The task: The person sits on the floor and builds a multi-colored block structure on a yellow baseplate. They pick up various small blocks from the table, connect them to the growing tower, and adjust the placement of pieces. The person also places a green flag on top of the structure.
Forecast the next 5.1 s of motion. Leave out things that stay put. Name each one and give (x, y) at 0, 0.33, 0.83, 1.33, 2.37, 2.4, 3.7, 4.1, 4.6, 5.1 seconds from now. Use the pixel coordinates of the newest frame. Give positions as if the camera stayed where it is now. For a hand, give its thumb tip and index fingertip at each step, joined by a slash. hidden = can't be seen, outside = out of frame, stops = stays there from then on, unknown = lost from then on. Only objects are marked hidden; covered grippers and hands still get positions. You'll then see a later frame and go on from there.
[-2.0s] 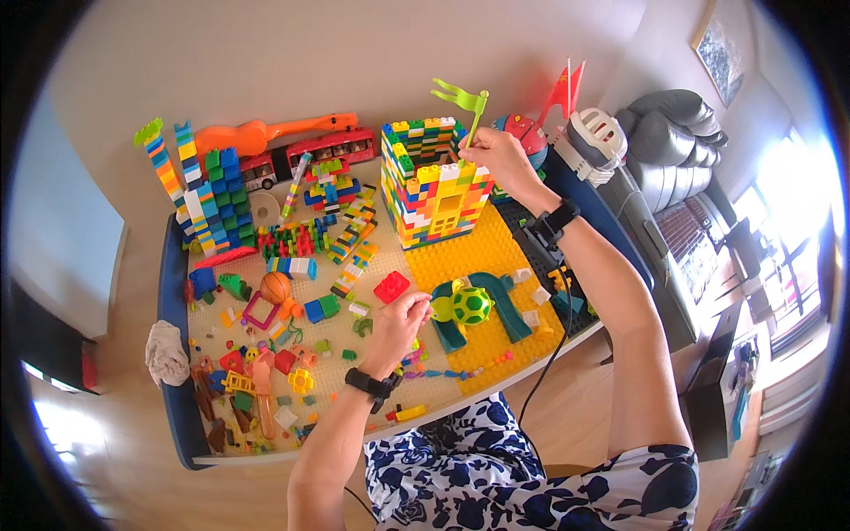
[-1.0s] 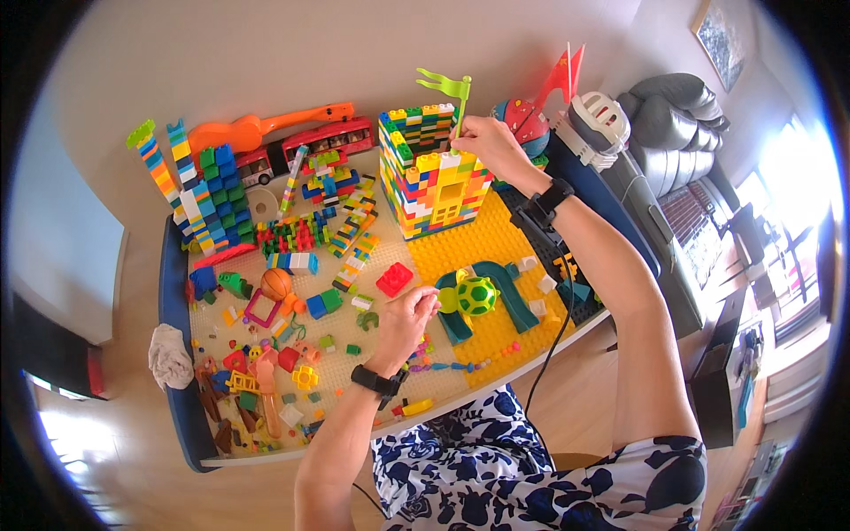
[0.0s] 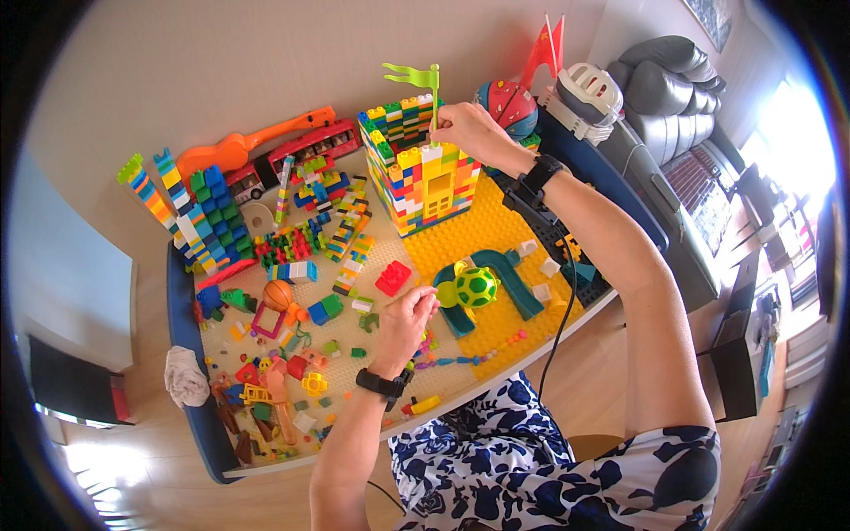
left hand: (432, 298)/(433, 292) (433, 300)/(434, 294) (435, 305)/(436, 300) (435, 301)/(436, 298) (374, 391)/(363, 380) (374, 390)/(365, 380) (363, 387)/(358, 384) (368, 386)/(363, 388) (384, 395)/(379, 396) (384, 397)/(380, 399)
right hand: (433, 135)/(444, 131) (434, 138)/(442, 134) (433, 139)/(443, 138) (479, 139)/(484, 131) (506, 328)/(515, 323) (507, 328)/(515, 322) (509, 327)/(513, 329) (508, 323)/(515, 325) (486, 170)/(469, 126) (462, 150)/(446, 138)

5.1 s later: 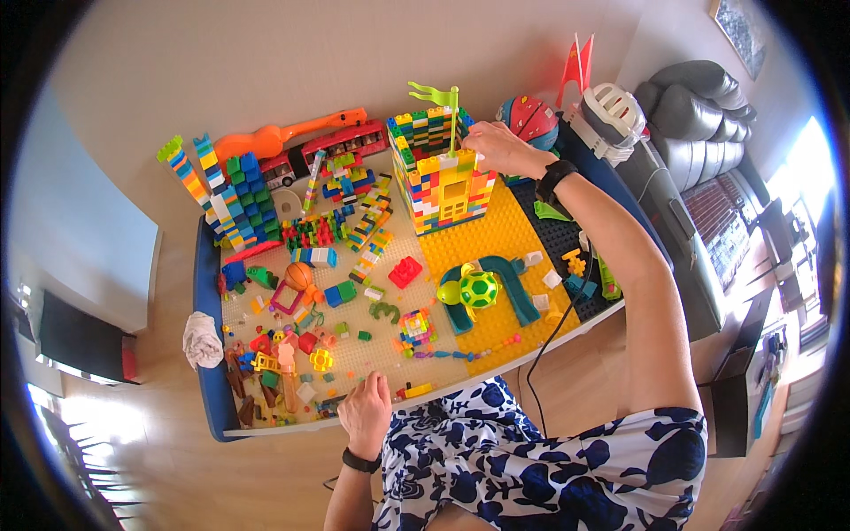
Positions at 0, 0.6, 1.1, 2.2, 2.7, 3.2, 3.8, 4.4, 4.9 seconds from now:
right hand: (481, 161)/(466, 148) (479, 159)/(468, 146) (501, 182)/(501, 185) (495, 187)/(496, 190) (491, 182)/(495, 191) (500, 202)/(500, 198) (518, 331)/(530, 334) (513, 343)/(519, 341) (509, 339)/(521, 337)

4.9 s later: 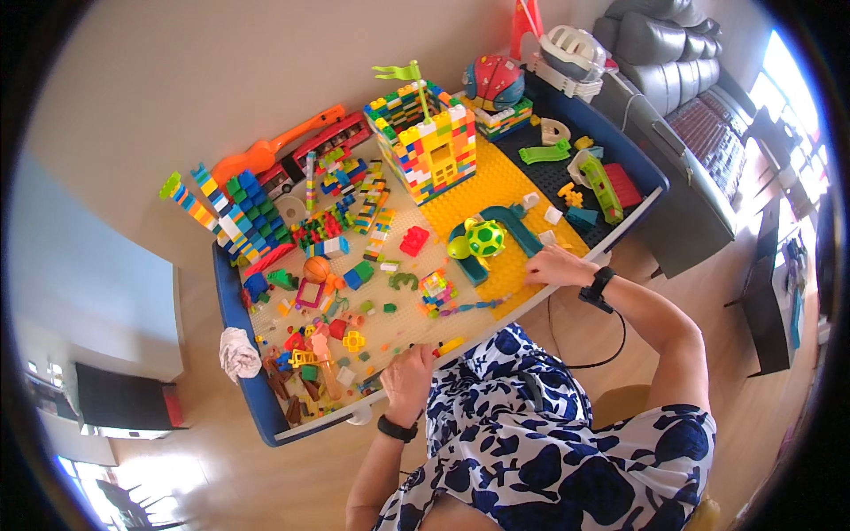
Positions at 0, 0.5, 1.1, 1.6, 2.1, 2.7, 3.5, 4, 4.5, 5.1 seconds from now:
long lime green ladder-like track piece: (602, 189) (602, 189) (602, 189) (602, 189) (602, 189) (602, 189) (589, 193) (583, 205) (498, 242) (502, 180)
left hand: (429, 349)/(422, 360) (340, 248)/(349, 250) (369, 177)/(385, 182) (385, 169)/(407, 168) (386, 167)/(406, 167) (364, 171)/(380, 175) (426, 321)/(406, 287) (437, 349)/(428, 326) (428, 313)/(417, 293) (295, 330)/(277, 320)
right hand: (526, 283)/(538, 279) (508, 150)/(508, 158) (463, 147)/(453, 138) (473, 169)/(462, 155) (462, 174)/(457, 157) (468, 135)/(468, 140) (561, 195)/(560, 157) (584, 207)/(564, 172) (527, 240)/(494, 223) (502, 247)/(483, 236)

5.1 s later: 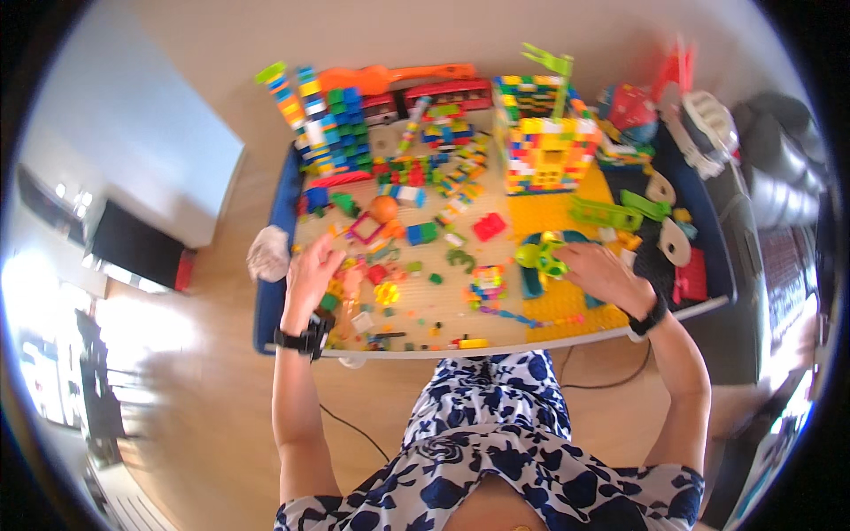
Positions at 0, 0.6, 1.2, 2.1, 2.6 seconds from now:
white cloth: (268, 254) (277, 250) (409, 224) (597, 248) (611, 260)
left hand: (340, 255)/(327, 238) (269, 247)/(261, 241) (354, 194)/(373, 182) (468, 184)/(473, 179) (437, 246)/(436, 217)
right hand: (571, 274)/(559, 254) (536, 306)/(522, 288) (466, 204)/(439, 184) (596, 227)/(579, 187) (572, 224)/(561, 190)

